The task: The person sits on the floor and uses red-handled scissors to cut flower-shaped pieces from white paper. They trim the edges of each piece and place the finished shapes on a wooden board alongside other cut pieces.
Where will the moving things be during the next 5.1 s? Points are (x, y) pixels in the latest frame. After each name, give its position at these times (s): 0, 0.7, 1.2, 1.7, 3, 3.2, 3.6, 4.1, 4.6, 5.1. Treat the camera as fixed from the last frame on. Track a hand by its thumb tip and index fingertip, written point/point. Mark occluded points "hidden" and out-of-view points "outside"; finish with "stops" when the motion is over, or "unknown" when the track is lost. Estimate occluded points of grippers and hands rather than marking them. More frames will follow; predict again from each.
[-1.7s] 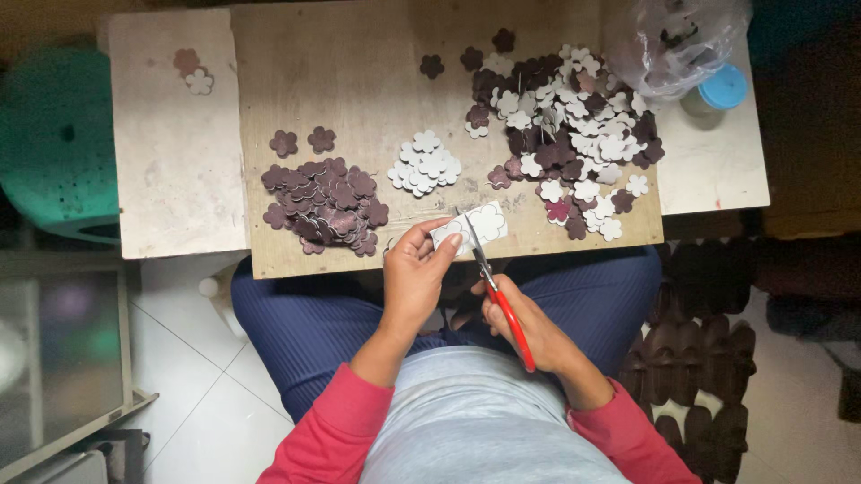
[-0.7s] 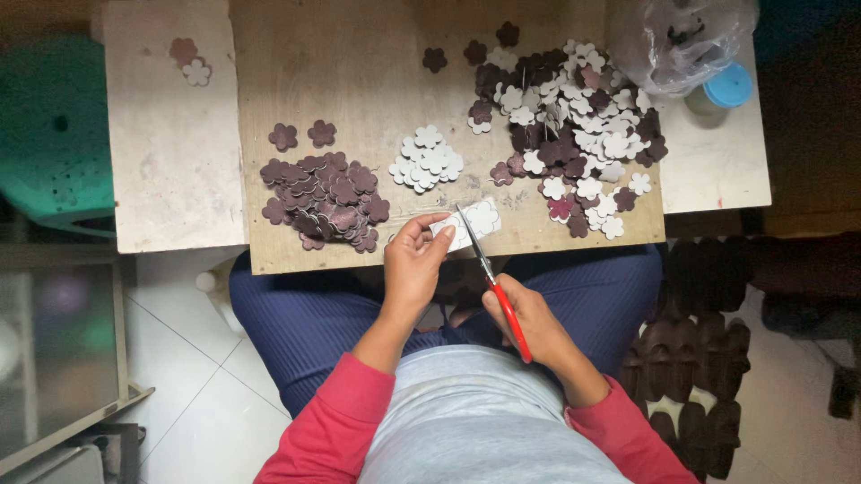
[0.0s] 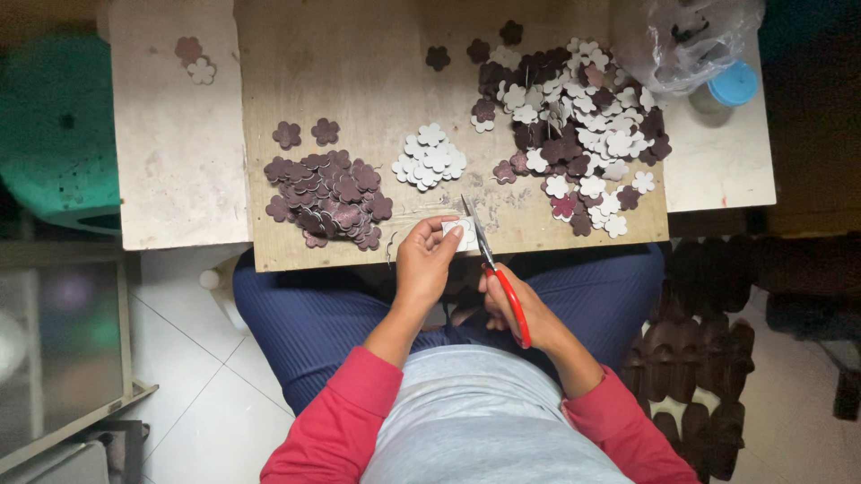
red-handled scissors: (494, 270) (484, 269) (483, 286) (484, 287) (491, 301) (493, 304) (494, 310) (497, 309) (496, 300) (498, 300)
white paper flower piece: (460, 234) (435, 212) (446, 239) (448, 239) (452, 249) (450, 251) (447, 253) (451, 254) (462, 259) (471, 264)
left hand: (463, 222)/(460, 211) (441, 210)/(420, 191) (452, 245)/(437, 232) (452, 245)/(439, 230) (452, 257)/(442, 237) (452, 260)/(440, 236) (446, 262)/(435, 237) (440, 255)/(435, 239) (456, 263)/(446, 244) (474, 270)/(466, 265)
right hand: (488, 274)/(479, 287) (477, 272)/(464, 280) (474, 302)/(468, 287) (477, 303)/(474, 296) (480, 320)/(480, 309) (483, 324)/(488, 317) (486, 329)/(500, 325) (491, 329)/(479, 318) (498, 319)/(473, 307) (495, 323)/(470, 277)

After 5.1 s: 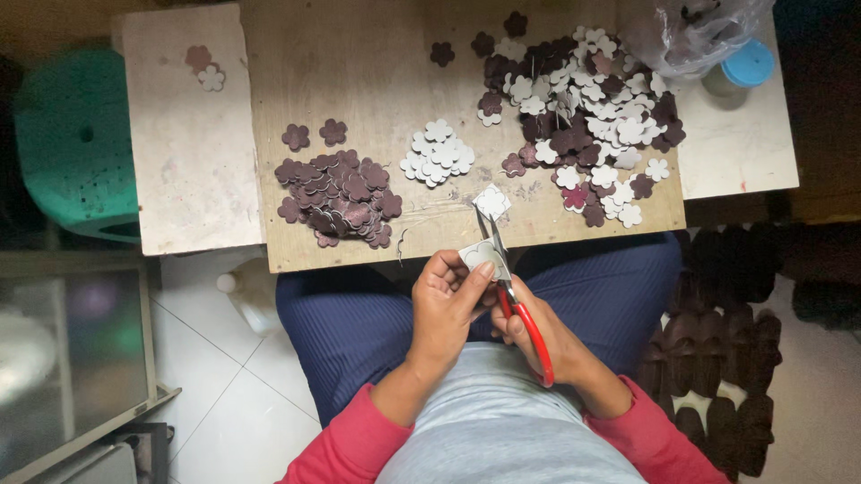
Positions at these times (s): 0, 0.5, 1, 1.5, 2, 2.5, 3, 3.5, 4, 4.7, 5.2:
white paper flower piece: (483, 261) (484, 261) (483, 259) (491, 266) (482, 267) (466, 263) (467, 264) (459, 263) (463, 253) stops
left hand: (486, 267)/(478, 262) (489, 266)/(478, 265) (486, 259)/(476, 251) (494, 264)/(482, 247) (483, 265)/(471, 242) (472, 255)/(459, 236) (474, 261)/(463, 239) (467, 262)/(453, 234) (473, 257)/(458, 233) (468, 264)/(453, 237) (462, 260)/(444, 230)
right hand: (509, 319)/(482, 273) (507, 319)/(496, 298) (498, 313)/(505, 303) (507, 317)/(493, 283) (510, 321)/(500, 302) (502, 320)/(501, 316) (507, 318)/(493, 314) (508, 324)/(506, 325) (506, 319)/(501, 316) (505, 324)/(504, 316) (507, 332)/(517, 328)

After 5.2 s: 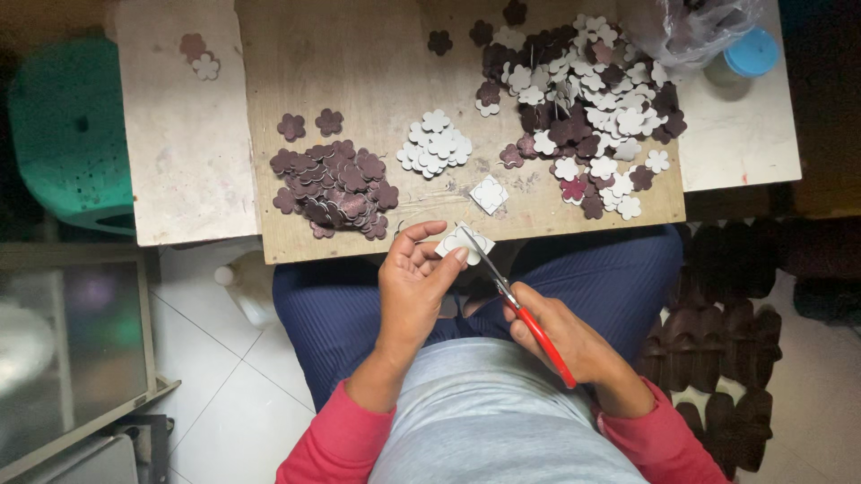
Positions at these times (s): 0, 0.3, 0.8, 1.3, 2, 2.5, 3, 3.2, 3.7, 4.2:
white paper flower piece: (464, 245) (463, 243) (473, 249) (487, 256) (490, 254) (494, 268) (492, 270) (489, 272) (485, 263) (481, 268)
left hand: (460, 253)/(442, 224) (456, 250)/(438, 221) (469, 255)/(459, 234) (487, 266)/(485, 269) (497, 266)/(491, 258) (489, 265)/(487, 252) (487, 265)/(483, 249) (485, 264)/(479, 247) (485, 257)/(477, 238) (484, 264)/(481, 245)
right hand: (505, 325)/(515, 321) (505, 327)/(521, 324) (505, 320)/(496, 308) (514, 318)/(483, 267) (507, 316)/(488, 279) (507, 324)/(492, 276) (505, 323)/(497, 302) stops

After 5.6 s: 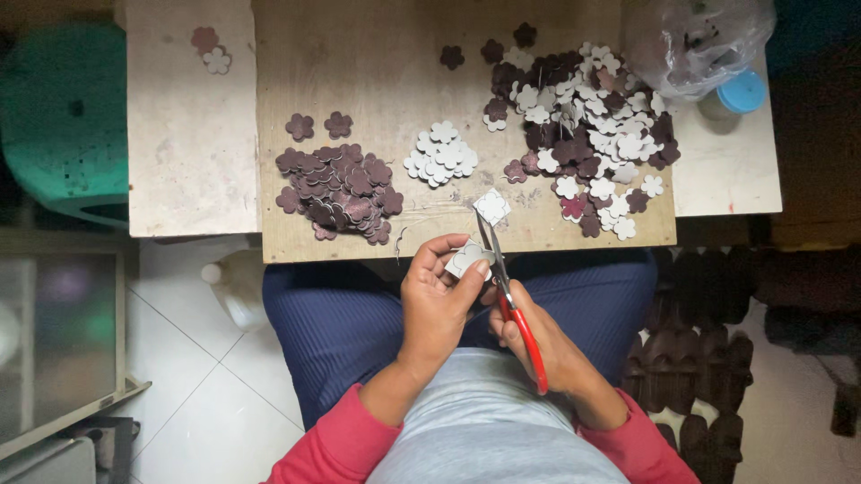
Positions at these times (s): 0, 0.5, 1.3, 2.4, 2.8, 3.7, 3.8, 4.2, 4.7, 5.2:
red-handled scissors: (509, 300) (506, 300) (498, 305) (501, 313) (501, 318) (502, 317) (503, 317) (503, 313) (506, 304) (505, 305)
left hand: (481, 267)/(466, 238) (475, 266)/(459, 235) (462, 260)/(441, 228) (460, 261)/(434, 224) (456, 260)/(430, 223) (461, 262)/(437, 222) (461, 262)/(437, 222) (463, 264)/(446, 229) (481, 276)/(478, 266) (487, 278)/(481, 282)
right hand: (503, 324)/(487, 303) (499, 321)/(486, 303) (488, 331)/(481, 311) (493, 333)/(495, 327) (490, 339)/(499, 332) (494, 336)/(496, 329) (494, 336)/(497, 329) (497, 335)/(484, 319) (510, 330)/(478, 285) (497, 330)/(485, 288)

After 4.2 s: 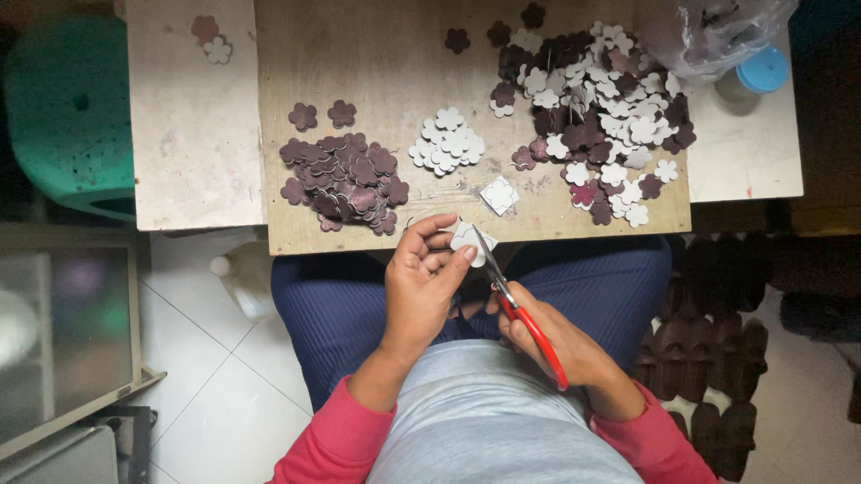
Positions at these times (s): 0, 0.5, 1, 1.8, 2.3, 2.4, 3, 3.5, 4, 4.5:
white paper flower piece: (472, 243) (487, 257) (489, 260) (490, 264) (480, 265) (478, 266) (470, 263) (463, 255) (472, 253) (468, 249)
left hand: (470, 254)/(453, 218) (489, 265)/(486, 256) (495, 267)/(489, 271) (494, 266)/(489, 245) (484, 265)/(480, 245) (481, 265)/(477, 244) (471, 260)/(463, 236) (455, 248)/(442, 223) (482, 260)/(466, 229) (477, 258)/(457, 223)
right hand: (505, 325)/(492, 309) (518, 320)/(486, 275) (506, 319)/(493, 278) (508, 317)/(495, 274) (506, 320)/(497, 303) (506, 320)/(497, 304) (504, 323)/(503, 315) (500, 322)/(506, 318) (502, 319)/(498, 299) (503, 320)/(503, 309)

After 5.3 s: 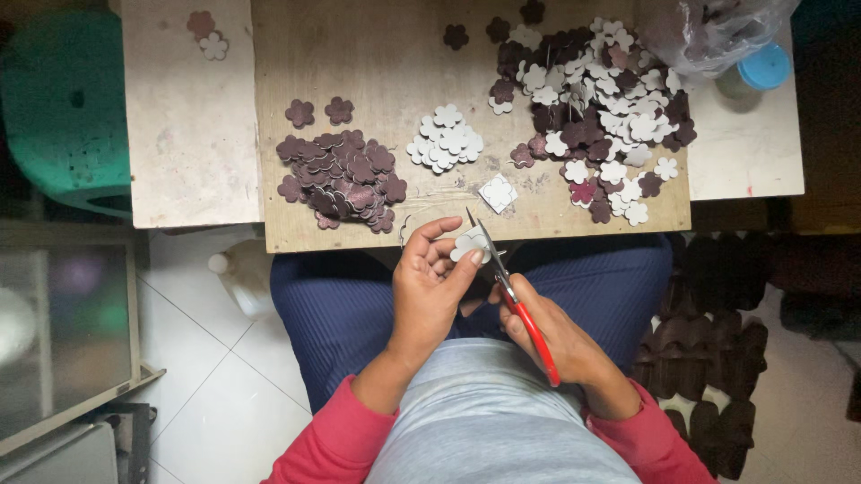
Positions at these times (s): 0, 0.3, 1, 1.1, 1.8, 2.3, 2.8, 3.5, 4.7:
white paper flower piece: (470, 246) (468, 245) (467, 244) (467, 244) (473, 248) (489, 255) (489, 254) (496, 260) (479, 263)
left hand: (478, 256)/(458, 220) (473, 256)/(451, 216) (461, 252)/(433, 209) (461, 251)/(433, 209) (473, 256)/(462, 226) (487, 263)/(484, 264) (494, 264)/(490, 272) (495, 260)/(491, 247) (472, 257)/(465, 233)
right hand: (500, 318)/(497, 300) (503, 320)/(503, 309) (500, 325)/(516, 323) (499, 326)/(517, 323) (504, 319)/(492, 308) (506, 322)/(487, 268) (499, 314)/(494, 293) (513, 315)/(500, 278) (510, 323)/(510, 314)

